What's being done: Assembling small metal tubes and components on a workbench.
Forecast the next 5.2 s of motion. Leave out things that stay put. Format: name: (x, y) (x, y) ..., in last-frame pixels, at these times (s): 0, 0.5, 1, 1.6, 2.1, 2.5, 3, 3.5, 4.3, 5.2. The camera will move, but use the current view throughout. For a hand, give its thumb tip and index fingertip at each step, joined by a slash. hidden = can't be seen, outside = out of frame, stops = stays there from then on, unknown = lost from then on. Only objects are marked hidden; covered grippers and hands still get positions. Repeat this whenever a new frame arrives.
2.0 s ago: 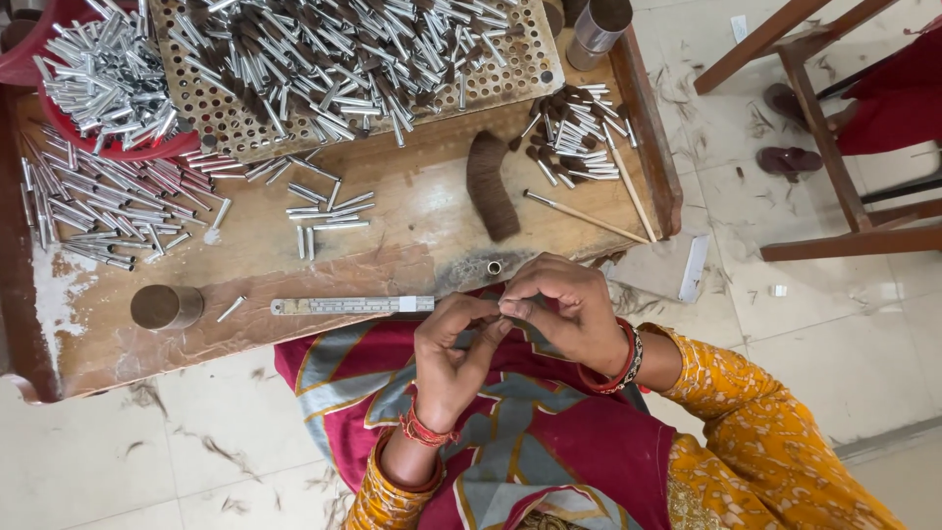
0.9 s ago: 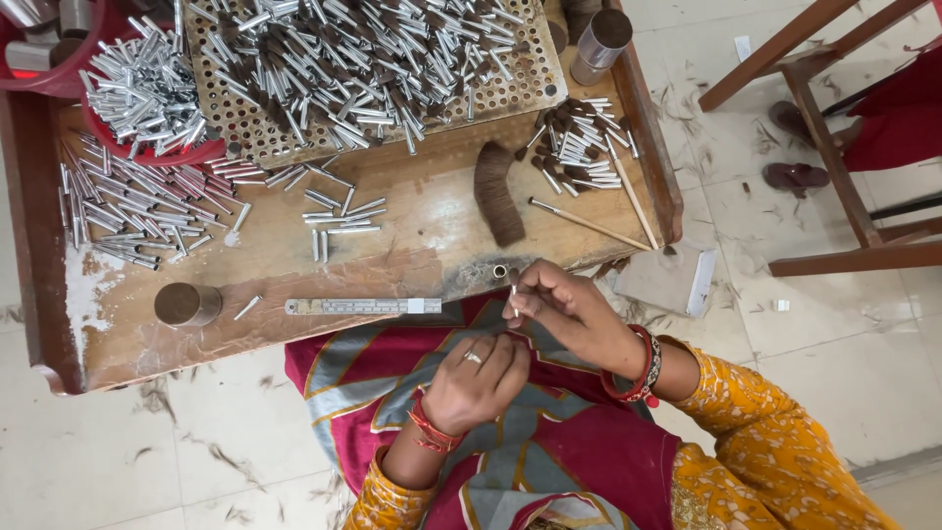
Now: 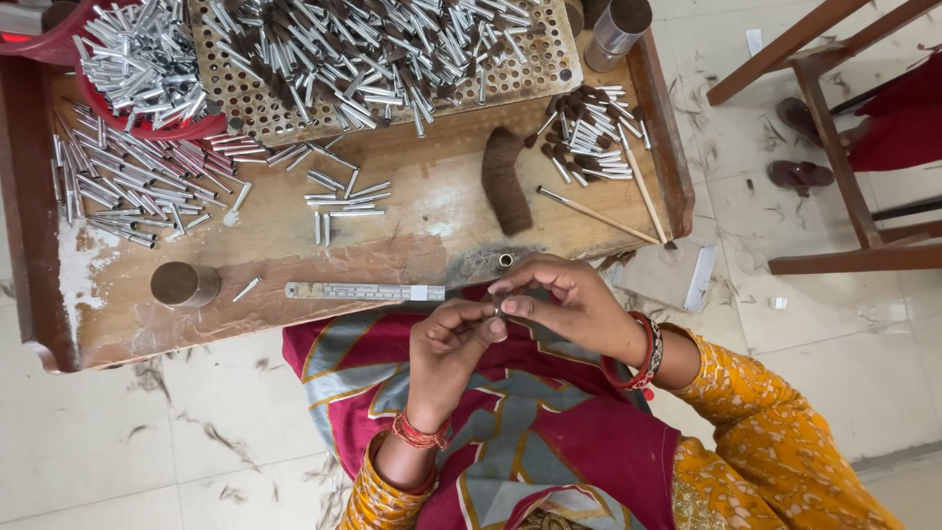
silver ferrule with brown bristles: (497, 311) (501, 319) (500, 322) (466, 316) (454, 296) (455, 295) (451, 303) (474, 306) (491, 320) (502, 296)
left hand: (496, 325)/(493, 309) (509, 332)/(500, 325) (507, 336)/(501, 325) (465, 329)/(460, 318) (402, 296)/(389, 278) (403, 296)/(391, 282) (414, 305)/(400, 287) (474, 329)/(470, 315) (498, 336)/(492, 329) (489, 314)/(488, 300)
right hand: (511, 306)/(499, 291) (507, 310)/(510, 308) (504, 315)/(507, 311) (480, 338)/(474, 314) (474, 314)/(461, 296) (475, 318)/(459, 297) (469, 316)/(458, 301) (492, 309)/(483, 292) (496, 315)/(497, 316) (518, 313)/(520, 294)

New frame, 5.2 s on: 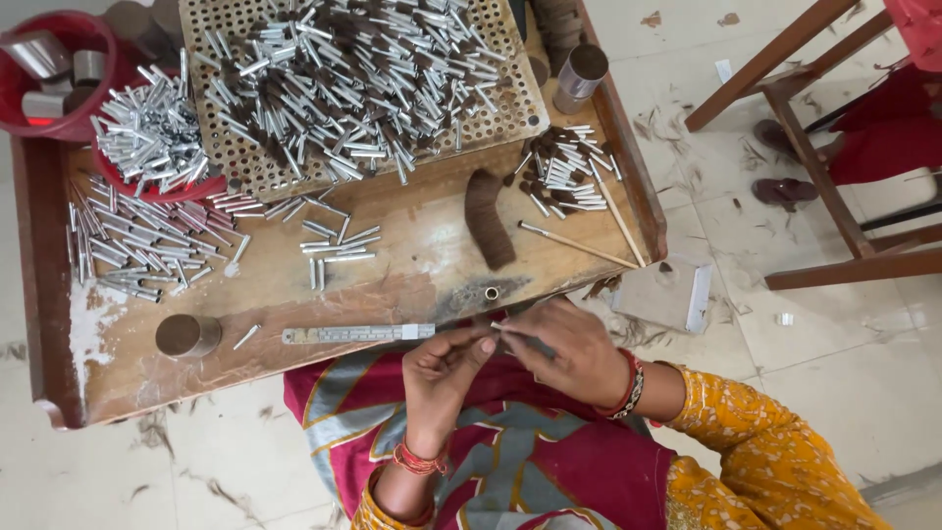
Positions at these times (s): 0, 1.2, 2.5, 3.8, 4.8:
small tuft of brown bristles: hidden hidden hidden (526, 296) (509, 339)
left hand: (486, 347)/(484, 334) (495, 226)/(465, 187) (516, 282)/(498, 193) (458, 294)/(430, 251) (510, 343)/(517, 344)
right hand: (511, 345)/(511, 327) (528, 294)/(517, 226) (537, 303)/(528, 291) (550, 320)/(530, 294) (530, 354)/(519, 331)

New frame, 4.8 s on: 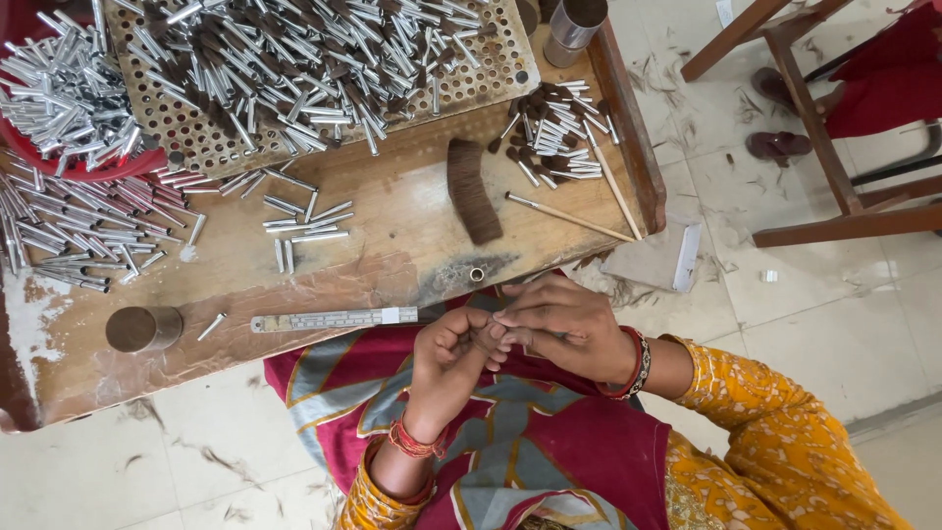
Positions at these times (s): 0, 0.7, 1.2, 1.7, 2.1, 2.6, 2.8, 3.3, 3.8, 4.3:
small brass shaping cup: (477, 274) (490, 281) (486, 283) (485, 294) (493, 299) (483, 287) stops
small silver tube ferrule: (290, 255) (290, 255) (290, 255) (290, 255) (290, 255) (296, 248) (298, 246) (317, 267) (320, 250) (320, 250)
small tuft of brown bristles: (493, 324) (501, 281) (488, 280) (488, 292) (494, 295) (485, 281) stops
left hand: (495, 327)/(503, 327) (480, 292)/(476, 269) (477, 295)/(481, 275) (482, 302)/(457, 261) (486, 307)/(458, 260) (304, 267)/(293, 261) (304, 259)/(292, 260) (323, 268)/(315, 252) (400, 282)/(384, 276) (490, 302)/(471, 287)
right hand: (515, 340)/(503, 318) (514, 281)/(507, 275) (501, 293)/(488, 271) (506, 319)/(487, 279) (502, 321)/(492, 269) (499, 295)/(491, 273) (497, 296)/(486, 275) (500, 293)/(491, 272) (488, 298)/(479, 279) (500, 295)/(488, 275)

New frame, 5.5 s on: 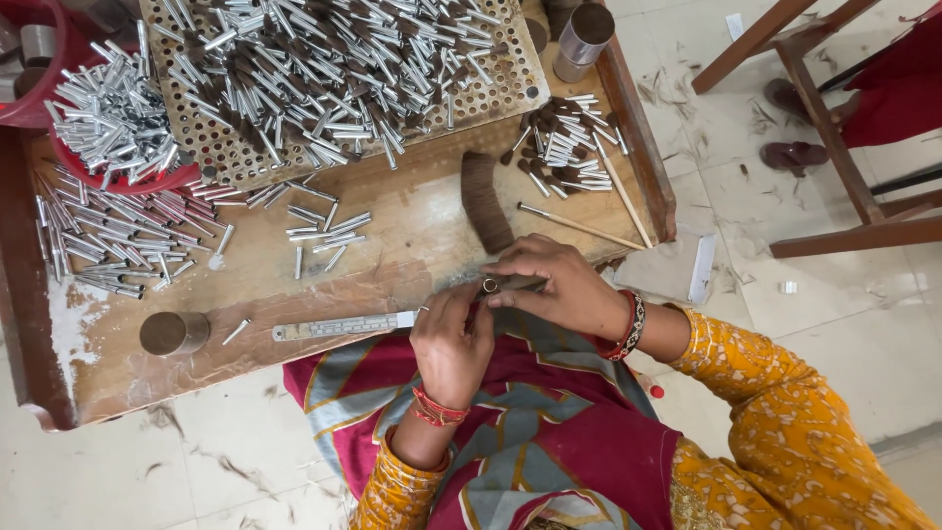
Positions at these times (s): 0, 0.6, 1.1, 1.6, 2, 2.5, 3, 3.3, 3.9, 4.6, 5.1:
small silver tube ferrule: (336, 258) (336, 258) (336, 258) (336, 258) (336, 258) (336, 258) (343, 258) (469, 314) (497, 339) (490, 326) (493, 332)
small tuft of brown bristles: (490, 283) (493, 283) (499, 313) (511, 317) (507, 332) (499, 339) (510, 324) (506, 329) (506, 337) hidden hidden
left hand: (481, 301)/(475, 285) (492, 302)/(474, 285) (492, 324)/(508, 325) (493, 326)/(498, 324) (496, 336)/(499, 337) (495, 345)/(501, 341) (340, 270)/(324, 259) (472, 330)/(471, 303) (479, 329)/(480, 322) stops
right hand: (498, 304)/(484, 268) (498, 281)/(497, 277) (519, 316)/(509, 310) (534, 311)/(521, 302) (521, 349)/(502, 316) (530, 343)/(504, 333) (528, 328)/(511, 317) (522, 330)/(512, 320) (522, 337)/(512, 328) (512, 335)/(498, 316) (517, 346)/(494, 322)

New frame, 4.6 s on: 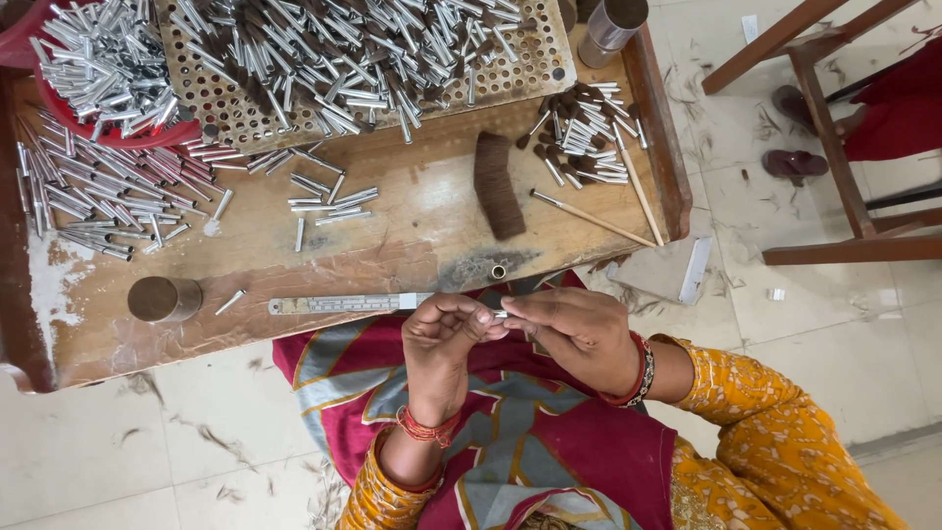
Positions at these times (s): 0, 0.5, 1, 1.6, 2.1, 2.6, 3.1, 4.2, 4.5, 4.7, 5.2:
thin wooden stick with metal tip: (592, 218) (592, 218) (592, 218) (592, 218) (592, 218) (592, 218) (560, 301) (590, 209) stops
small silver tube ferrule: (499, 314) (502, 320) (505, 320) (499, 317) (499, 316) (471, 288) (460, 276) (502, 292) (502, 296) (506, 296) (497, 297)
left hand: (483, 312)/(477, 309) (486, 317)/(480, 311) (492, 322)/(484, 312) (484, 319)/(479, 314) (484, 319)/(478, 313) (471, 294)/(468, 281) (458, 278)/(457, 272) (501, 305)/(496, 294) (511, 312)/(503, 304) (515, 314)/(508, 303) (507, 315)/(484, 294)
right hand: (521, 325)/(509, 304) (525, 336)/(505, 310) (525, 333)/(511, 310) (514, 354)/(510, 305) (519, 342)/(523, 284) (565, 254)/(567, 220) (549, 306)/(517, 284) (517, 296)/(509, 275) (512, 297)/(514, 289) (515, 293)/(518, 287) (511, 310)/(507, 294)

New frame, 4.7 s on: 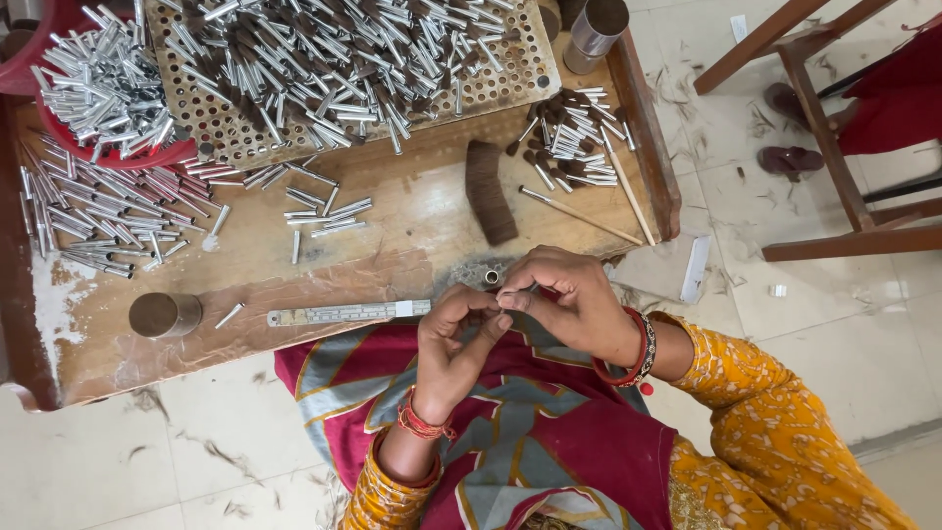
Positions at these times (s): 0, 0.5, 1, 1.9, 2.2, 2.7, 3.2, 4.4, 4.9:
steel ruler with white tape: (349, 312) (349, 312) (349, 312) (327, 310) (325, 311) (342, 314) stops
small silver tube ferrule: (499, 303) (490, 304) (472, 314) (438, 304) (441, 305) (512, 234) hidden hidden hidden
left hand: (509, 321)/(501, 310) (501, 322)/(477, 302) (449, 332)/(438, 320) (399, 327)/(394, 302) (402, 327)/(397, 303) (417, 304)/(406, 280) (493, 230)/(497, 169) (514, 265)/(504, 169) (484, 248)/(449, 186)
right hand: (507, 300)/(510, 294) (504, 317)/(499, 301) (493, 324)/(476, 308) (463, 317)/(442, 305) (467, 321)/(442, 308) (530, 252)/(520, 233) (561, 285)/(527, 268) (531, 283)/(530, 273) (539, 290)/(524, 270)

